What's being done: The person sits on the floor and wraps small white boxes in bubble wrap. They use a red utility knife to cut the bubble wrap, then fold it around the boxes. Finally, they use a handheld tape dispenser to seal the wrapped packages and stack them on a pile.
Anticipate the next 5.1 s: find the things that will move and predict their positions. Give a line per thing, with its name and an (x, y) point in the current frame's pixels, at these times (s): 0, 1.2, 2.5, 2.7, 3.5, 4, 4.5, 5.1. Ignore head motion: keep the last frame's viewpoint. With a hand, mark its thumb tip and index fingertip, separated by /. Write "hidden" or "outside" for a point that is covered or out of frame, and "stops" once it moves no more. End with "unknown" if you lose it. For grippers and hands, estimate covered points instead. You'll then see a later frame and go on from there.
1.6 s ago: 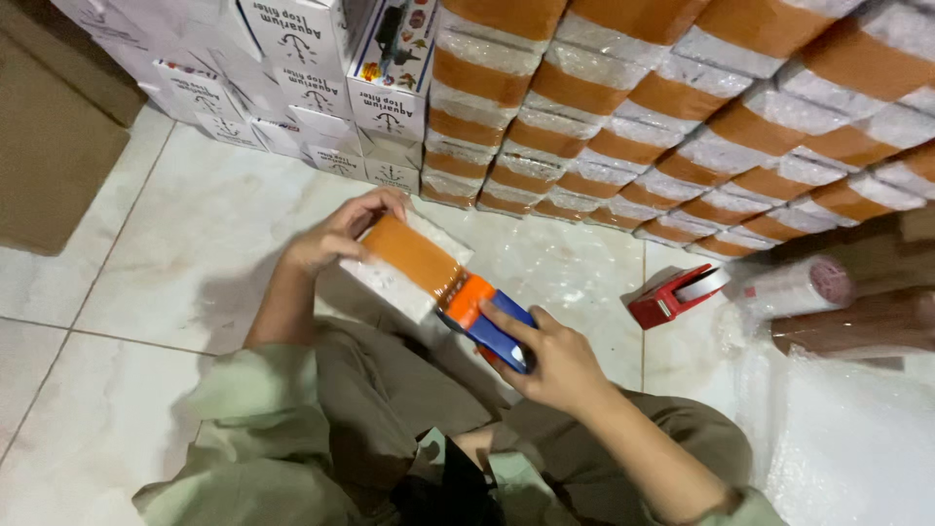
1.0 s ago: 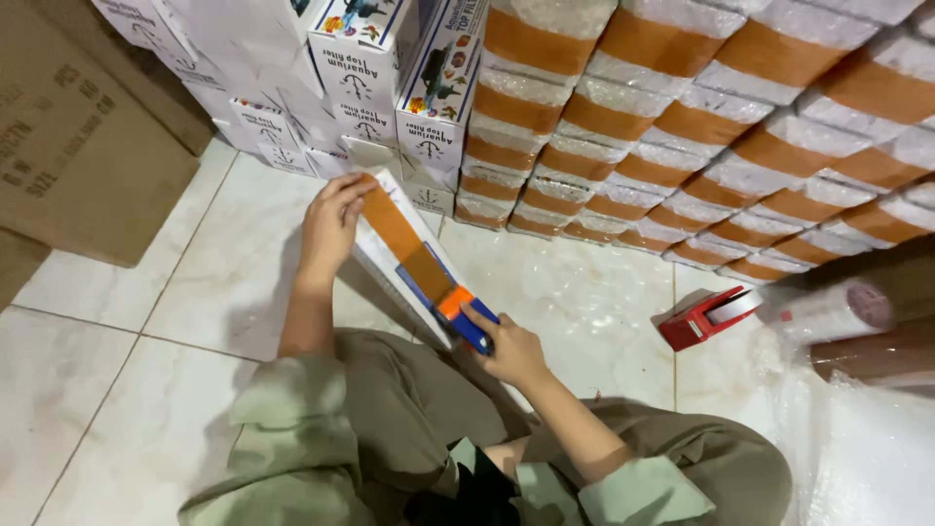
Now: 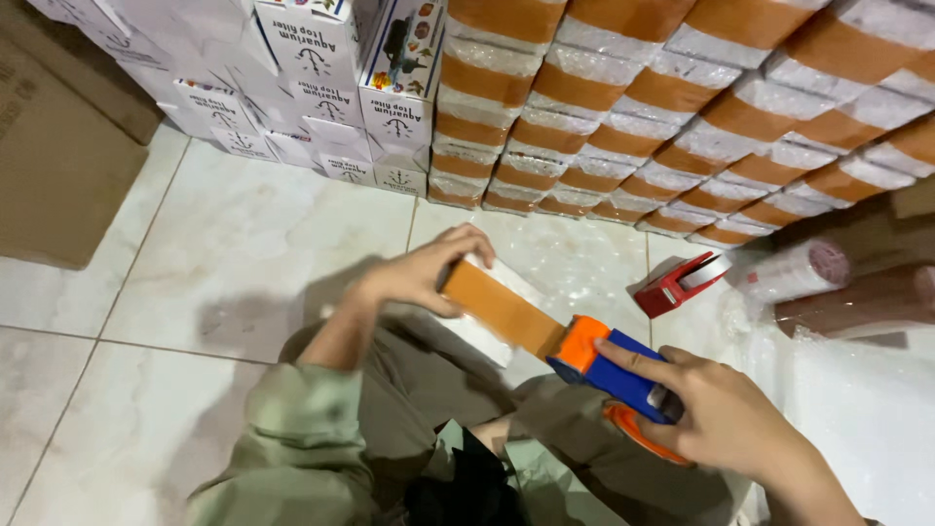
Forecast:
bubble-wrapped box with brown tape: (489, 307) (418, 269) (702, 135) (823, 77) hidden hidden hidden hidden
blue and orange handheld tape dispenser: (619, 377) (703, 357) (691, 361) stops
left hand: (465, 312)/(490, 269) (463, 298)/(463, 244) (259, 220)/(236, 177) (327, 212)/(319, 202) (368, 217)/(366, 208) (371, 217)/(371, 207) (372, 219)/(374, 211) (385, 237)/(385, 227)
right hand: (630, 421)/(601, 344) (716, 388)/(704, 344) unknown

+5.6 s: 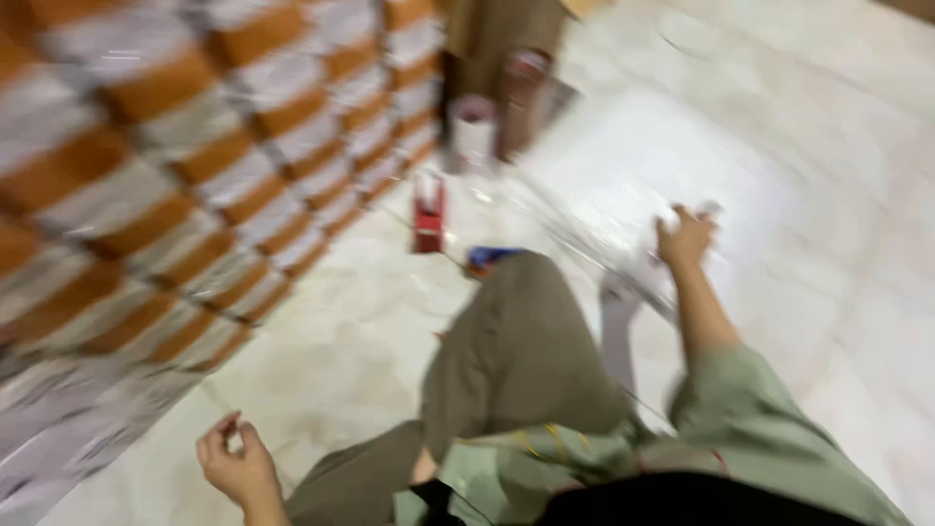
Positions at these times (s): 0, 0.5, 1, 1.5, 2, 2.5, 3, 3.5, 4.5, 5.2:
red utility knife: (698, 219) (689, 239) (690, 248) (663, 224) (644, 237) stops
clear bubble wrap sheet: (650, 183) (650, 183) (631, 193) (545, 203) (498, 290) (381, 478) (306, 414) (315, 413) (321, 391) (325, 378)
left hand: (242, 425)/(238, 413) (619, 272)/(625, 259) (604, 244)/(594, 236) (553, 268)/(531, 246) (486, 351)/(434, 334) (311, 510)/outside (226, 492)/(139, 515) (296, 522)/outside (324, 439)/(298, 433) (328, 448)/(294, 413)
right hand: (652, 219)/(666, 210) (647, 257)/(665, 248) (660, 269)/(673, 258) (658, 228)/(672, 212) (513, 365)/(483, 320) outside (338, 297)/(313, 304) (414, 378)/(399, 393) (376, 289)/(381, 293) (390, 272)/(372, 272)

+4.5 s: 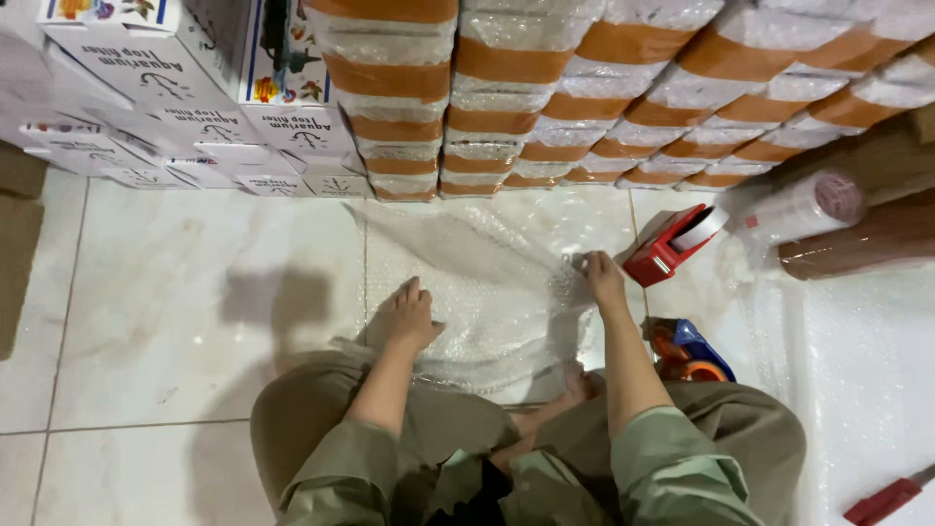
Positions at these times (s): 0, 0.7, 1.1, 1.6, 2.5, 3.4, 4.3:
clear bubble wrap sheet: (475, 292) (488, 287) (484, 292) (479, 282) (461, 286) (489, 320) (489, 320)
white aquarium filter box with blue label: (289, 70) (289, 70) (289, 70) (289, 70) (289, 70) (266, 50) (467, 287)
left hand: (441, 327)/(426, 298) (433, 331)/(435, 277) (420, 316)/(425, 276) (420, 320)/(428, 271) (429, 315)/(421, 275) (410, 247)/(405, 226) (357, 266)/(352, 259)
right hand: (588, 251)/(585, 255) (616, 251)/(603, 235) (570, 258)/(578, 254) (530, 237)/(539, 211) (443, 285)/(444, 261) (322, 175)/(250, 134) (554, 356)/(593, 257)

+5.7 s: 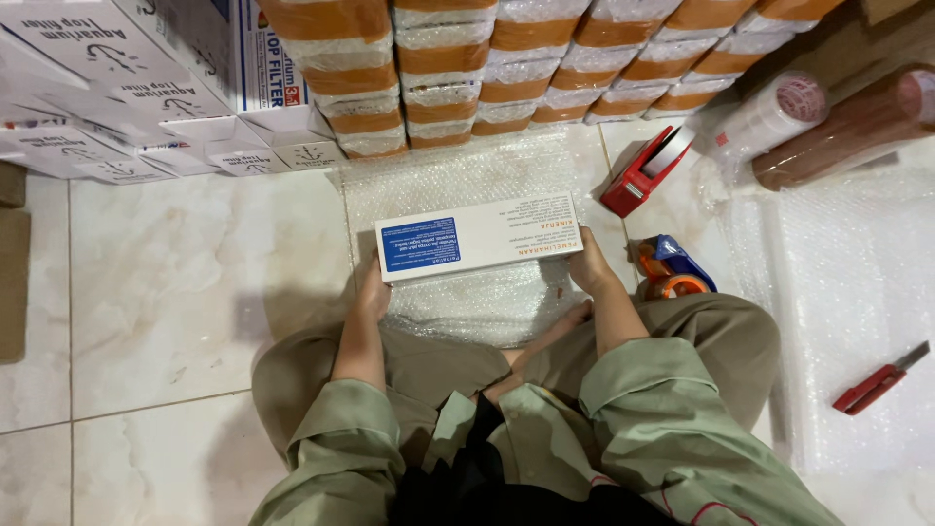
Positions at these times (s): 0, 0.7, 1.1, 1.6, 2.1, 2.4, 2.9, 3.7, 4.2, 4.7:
clear bubble wrap sheet: (470, 278) (470, 278) (474, 273) (470, 248) (459, 226) (457, 224) (486, 220) (483, 231) (477, 244) (466, 250)
white aquarium filter box with blue label: (479, 238) (479, 240) (479, 240) (479, 240) (473, 241) (468, 239) (476, 259) (476, 260) (478, 263) (473, 267)
left hand: (377, 247)/(395, 244) (440, 301)/(436, 276) (463, 344)/(464, 324) (385, 298)/(401, 286) (489, 252)/(469, 219) (477, 236)/(461, 208) (458, 217)/(456, 229) (443, 209)/(445, 210) (451, 251)/(451, 211) (423, 247)/(433, 247)
right hand: (576, 225)/(555, 229) (584, 251)/(591, 244) (473, 351)/(476, 316) (558, 260)/(544, 259) (549, 235)/(545, 230) (607, 198)/(603, 196) (453, 269)/(469, 230) (453, 267)/(464, 230) (451, 268)/(456, 207) (453, 268)/(471, 240)

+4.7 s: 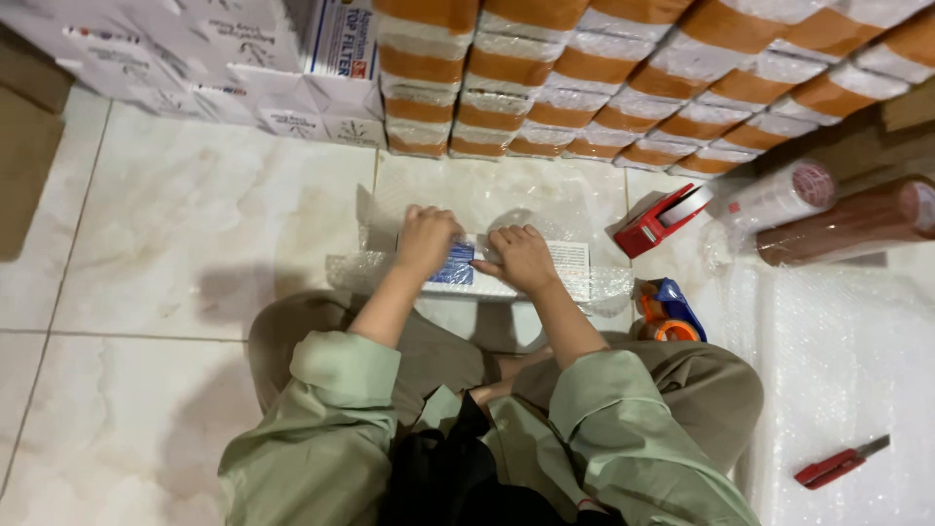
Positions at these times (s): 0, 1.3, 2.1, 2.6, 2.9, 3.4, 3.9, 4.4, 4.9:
left hand: (449, 239)/(458, 242) (500, 271)/(499, 257) (488, 262)/(497, 258) (482, 266)/(497, 266) (482, 267)/(497, 269) (484, 265)/(496, 267) (486, 266)/(482, 237) (486, 264)/(485, 235) (413, 248)/(376, 238)
right hand: (472, 266)/(495, 243) (632, 249)/(629, 250) (509, 287)/(496, 268) (656, 226)/(656, 229) (645, 237)/(644, 244) (647, 233)/(661, 228) (500, 249)/(516, 245) (501, 274)/(506, 274) (455, 285)/(448, 212)

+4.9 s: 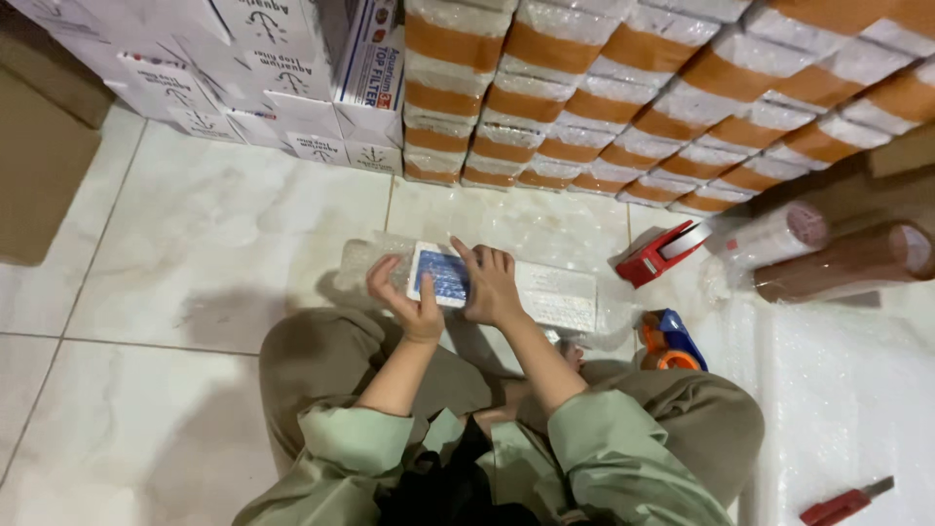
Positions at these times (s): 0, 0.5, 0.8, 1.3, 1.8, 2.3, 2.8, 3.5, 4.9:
clear bubble wrap sheet: (494, 288) (529, 256) (555, 255) (576, 254) (595, 269) (603, 282) (616, 313) (621, 317) (568, 353)
white aquarium filter box with blue label: (501, 288) (520, 273) (550, 273) (572, 269) (594, 273) (602, 285) (615, 315) (619, 320) (571, 361)
left hand: (425, 273)/(391, 261) (515, 329)/(475, 255) (556, 320)/(558, 276) (577, 262)/(570, 230) (590, 253)/(605, 214) (608, 289)/(612, 247) (602, 333)/(638, 328) (608, 332)/(649, 332) (507, 324)/(480, 281)
right hand: (461, 311)/(458, 240) (545, 324)/(579, 259) (593, 295)/(591, 263) (596, 243)/(629, 220) (614, 260)/(599, 245) (607, 271)/(612, 276) (660, 263)/(652, 269) (592, 264)/(591, 267) (684, 391)/(603, 301)

